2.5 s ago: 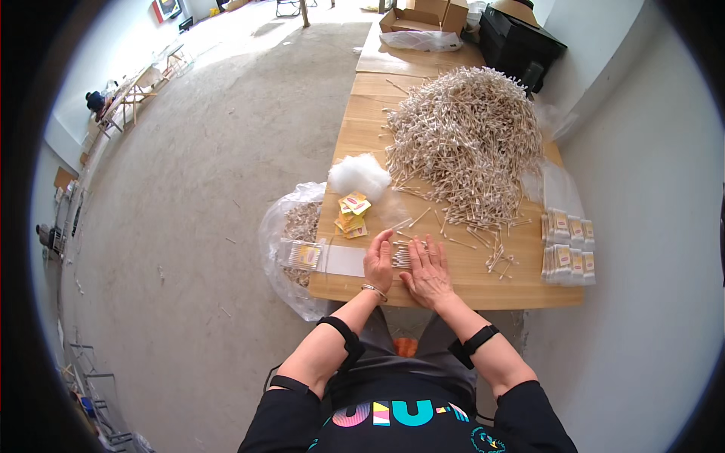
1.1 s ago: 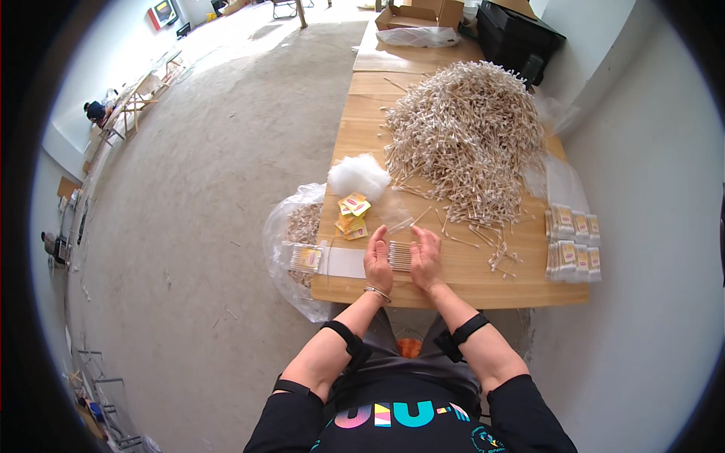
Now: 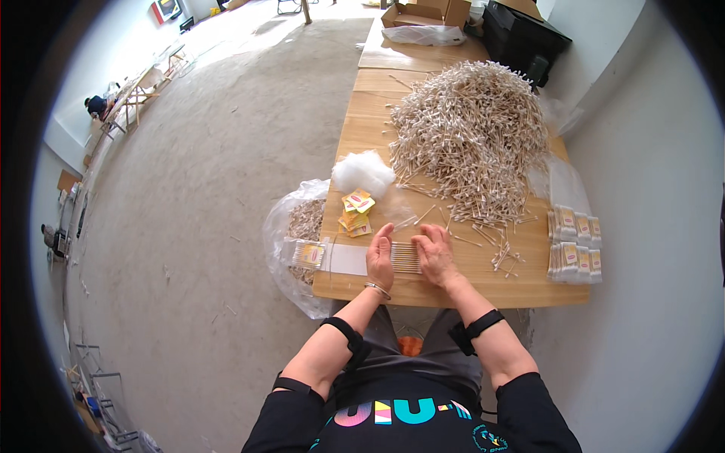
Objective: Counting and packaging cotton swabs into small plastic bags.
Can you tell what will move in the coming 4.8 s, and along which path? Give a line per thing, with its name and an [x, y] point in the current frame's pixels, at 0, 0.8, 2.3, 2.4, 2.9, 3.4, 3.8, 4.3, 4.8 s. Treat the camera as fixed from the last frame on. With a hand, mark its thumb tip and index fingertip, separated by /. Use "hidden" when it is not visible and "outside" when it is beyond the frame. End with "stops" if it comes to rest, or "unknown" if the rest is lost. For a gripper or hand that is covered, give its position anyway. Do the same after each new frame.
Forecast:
left hand: [382, 236]/[388, 224] [381, 236]/[388, 225] [386, 252]/[389, 239] [389, 271]/[389, 254] [401, 293]/[398, 268] [404, 292]/[397, 263] [405, 290]/[397, 261] [407, 286]/[398, 256] [408, 282]/[397, 254]
right hand: [419, 247]/[414, 239] [426, 246]/[427, 227] [389, 282]/[415, 244] [389, 283]/[416, 244] [390, 282]/[416, 243] stops

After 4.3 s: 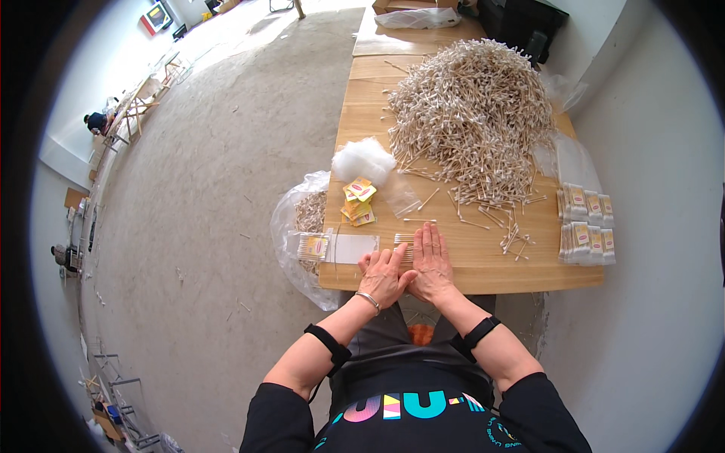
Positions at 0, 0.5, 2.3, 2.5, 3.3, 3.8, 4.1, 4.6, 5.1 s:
bunch of cotton swabs: [409, 247] [409, 247] [367, 249] [362, 250] [347, 250] [345, 247] [344, 245] [341, 246] hidden
small plastic swab bag with yellow label: [314, 247] [314, 247] [314, 247] [314, 247] [330, 248] [329, 246] [329, 246] [324, 246] [322, 246]
left hand: [414, 273]/[404, 244] [416, 270]/[403, 241] [350, 236]/[355, 223] [350, 240]/[349, 223] [315, 232]/[328, 229] stops

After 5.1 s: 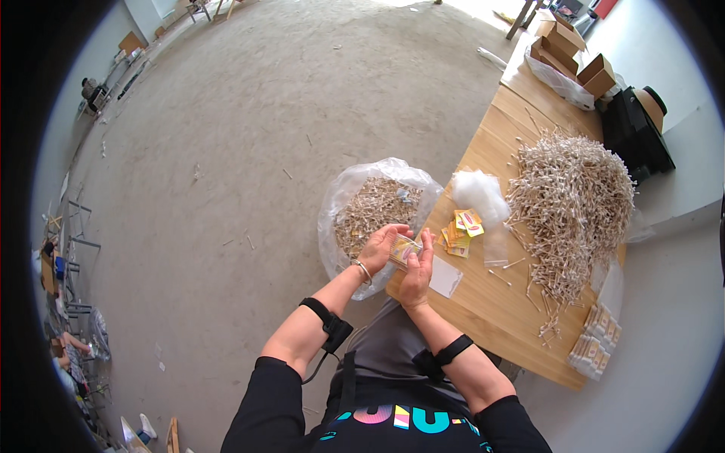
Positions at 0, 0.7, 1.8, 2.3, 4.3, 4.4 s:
left hand: [395, 227]/[408, 228] [393, 223]/[399, 230] [434, 257]/[439, 243] [484, 285]/[488, 281] [496, 243]/[495, 241] [496, 247]/[495, 245]
right hand: [411, 255]/[423, 232] [418, 257]/[430, 234] [506, 245]/[509, 235] [511, 287]/[512, 283] [510, 294]/[514, 290] [510, 294]/[513, 290]

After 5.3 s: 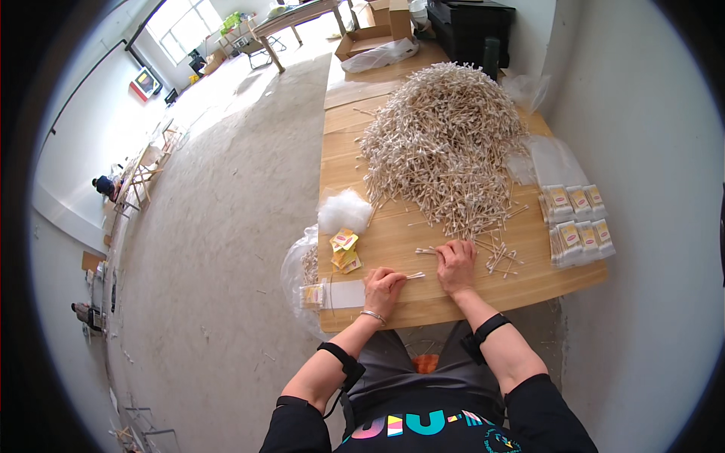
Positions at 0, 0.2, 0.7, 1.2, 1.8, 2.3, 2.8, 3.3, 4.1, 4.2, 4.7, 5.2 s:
left hand: [402, 281]/[402, 276] [408, 281]/[406, 271] [407, 279]/[404, 262] [410, 280]/[407, 267] [408, 280]/[401, 256] [410, 281]/[409, 266] [412, 281]/[411, 269] [414, 281]/[413, 271] [412, 280]/[402, 259] [413, 282]/[403, 259] [414, 286]/[411, 266] [383, 268]/[384, 256]
right hand: [439, 254]/[438, 251] [435, 254]/[436, 252] [455, 266]/[441, 252] [444, 263]/[437, 261] [413, 265]/[409, 261] [491, 262]/[493, 252] [444, 255]/[440, 249] [421, 247]/[421, 244] [418, 257]/[414, 255] [423, 262]/[416, 259] [416, 266]/[415, 248] [398, 293]/[404, 258]

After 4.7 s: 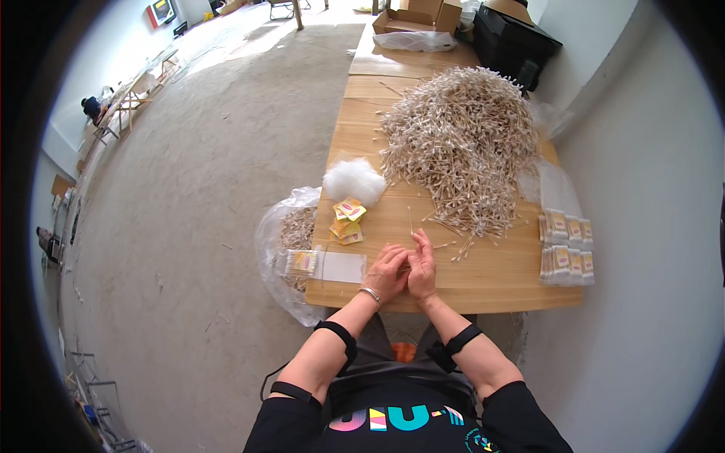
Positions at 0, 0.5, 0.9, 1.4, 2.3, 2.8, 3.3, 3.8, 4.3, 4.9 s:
bunch of cotton swabs: [407, 262] [396, 255] [394, 271] [399, 260] [402, 262] [395, 263] [396, 263] [395, 261] [392, 262] [389, 264]
left hand: [408, 271]/[409, 251] [380, 247]/[382, 235] [372, 243]/[376, 232] [374, 243]/[378, 234] [375, 242]/[378, 230] [371, 244]/[376, 232] [371, 243]/[372, 231] [373, 242]/[379, 230] [371, 241]/[380, 231] [366, 242]/[377, 234]
right hand: [415, 252]/[417, 234] [388, 276]/[401, 242] [387, 290]/[400, 255] [393, 277]/[409, 239] [421, 252]/[425, 235] [409, 238]/[417, 224] [410, 245]/[403, 242] [412, 250]/[413, 235] [382, 280]/[405, 247] unknown

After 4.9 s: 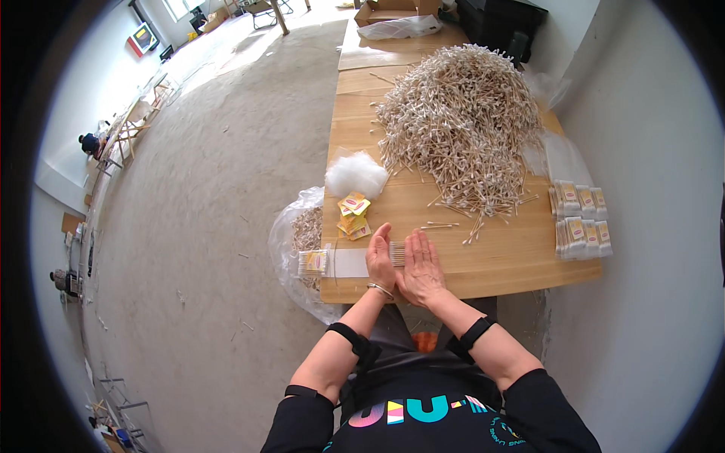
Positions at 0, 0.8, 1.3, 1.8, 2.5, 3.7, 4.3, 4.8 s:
left hand: [376, 235]/[386, 225] [405, 289]/[398, 264] [410, 291]/[400, 261] [412, 287]/[397, 258] [414, 280]/[397, 253] [407, 288]/[402, 274] [409, 287]/[402, 268] [409, 286]/[400, 265]

